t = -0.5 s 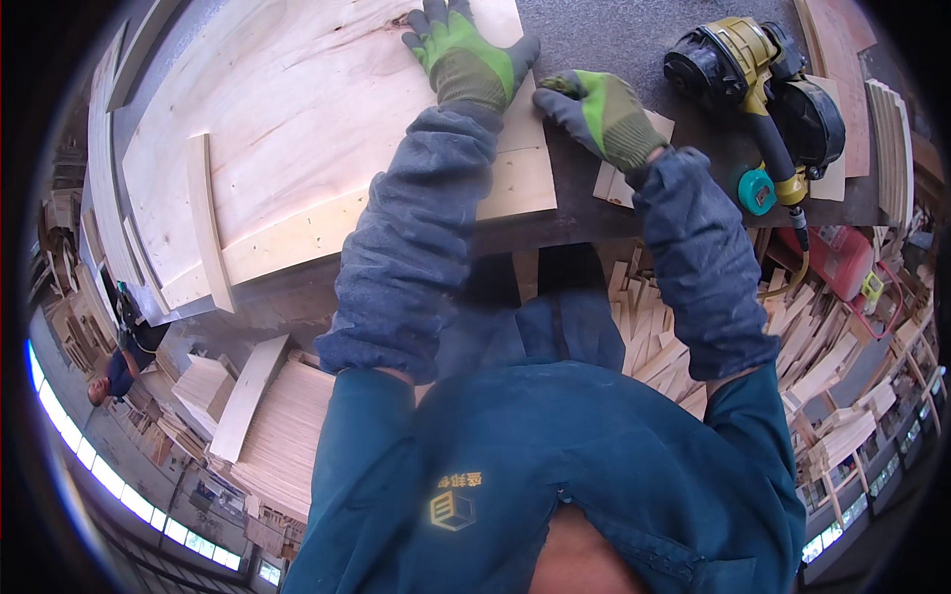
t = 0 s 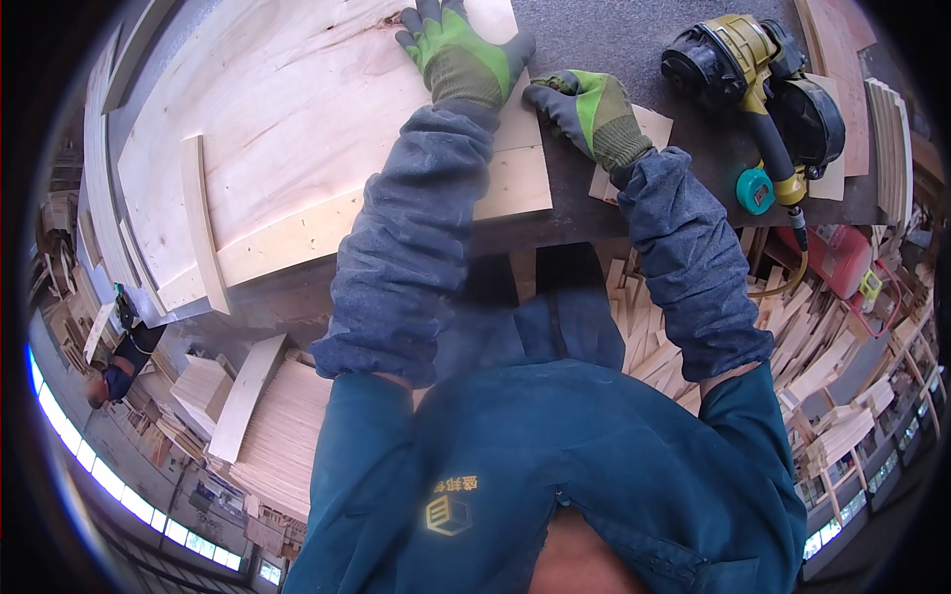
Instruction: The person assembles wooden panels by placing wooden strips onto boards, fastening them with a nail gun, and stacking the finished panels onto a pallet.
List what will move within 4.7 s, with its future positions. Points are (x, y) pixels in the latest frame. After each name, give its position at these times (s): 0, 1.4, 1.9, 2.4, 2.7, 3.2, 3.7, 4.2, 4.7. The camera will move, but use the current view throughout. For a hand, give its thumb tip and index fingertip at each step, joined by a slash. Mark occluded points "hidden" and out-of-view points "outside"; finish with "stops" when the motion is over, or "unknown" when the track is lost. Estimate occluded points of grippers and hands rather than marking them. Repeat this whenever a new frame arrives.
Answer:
yellow and black coil nail gun: (753, 92) (790, 85) (384, 293) (571, 121) outside (751, 49) stops
small rectangular plywood block: (632, 154) (632, 154) (632, 154) (632, 154) (632, 154) (576, 103) outside outside outside
left hand: (523, 40)/outside (389, 55)/(373, 10) (359, 74)/(343, 28) (360, 44)/(347, 2) outside unknown
right hand: (530, 92)/(539, 98) (769, 115)/(782, 66) (366, 343)/(403, 294) (530, 193)/(563, 110) (819, 24)/outside (585, 6)/outside unknown

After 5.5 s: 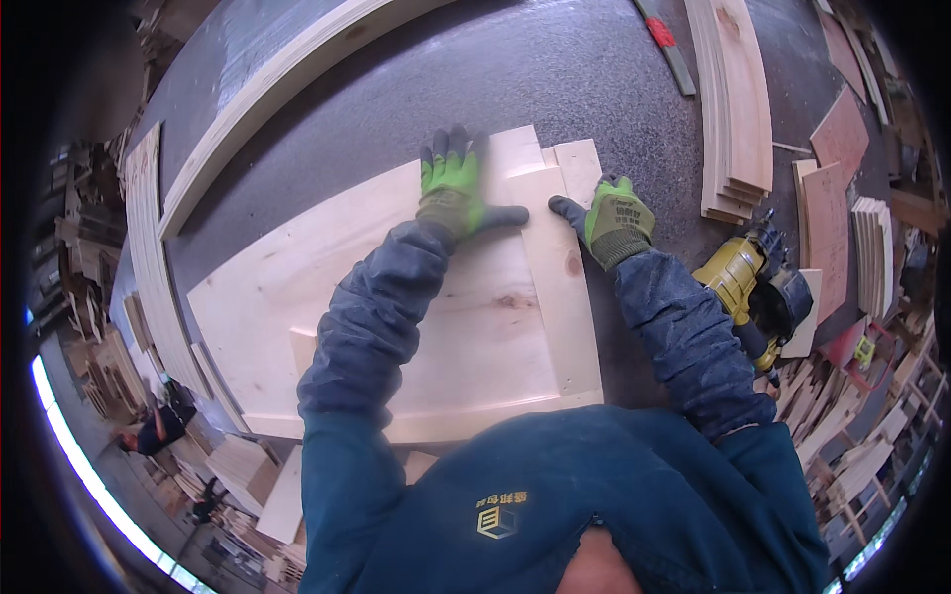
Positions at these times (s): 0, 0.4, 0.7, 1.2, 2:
yellow and black coil nail gun: (753, 290) (753, 290) (753, 290) (753, 290) (747, 310)
left hand: (522, 211)/(482, 135) (563, 164)/(538, 96) (549, 161)/(525, 93) (512, 217)/(482, 144) (455, 299)/(429, 218)
right hand: (559, 205)/(610, 189) (602, 162)/(635, 152) (590, 155)/(623, 148) (676, 275)/(712, 238) (663, 429)/(681, 393)

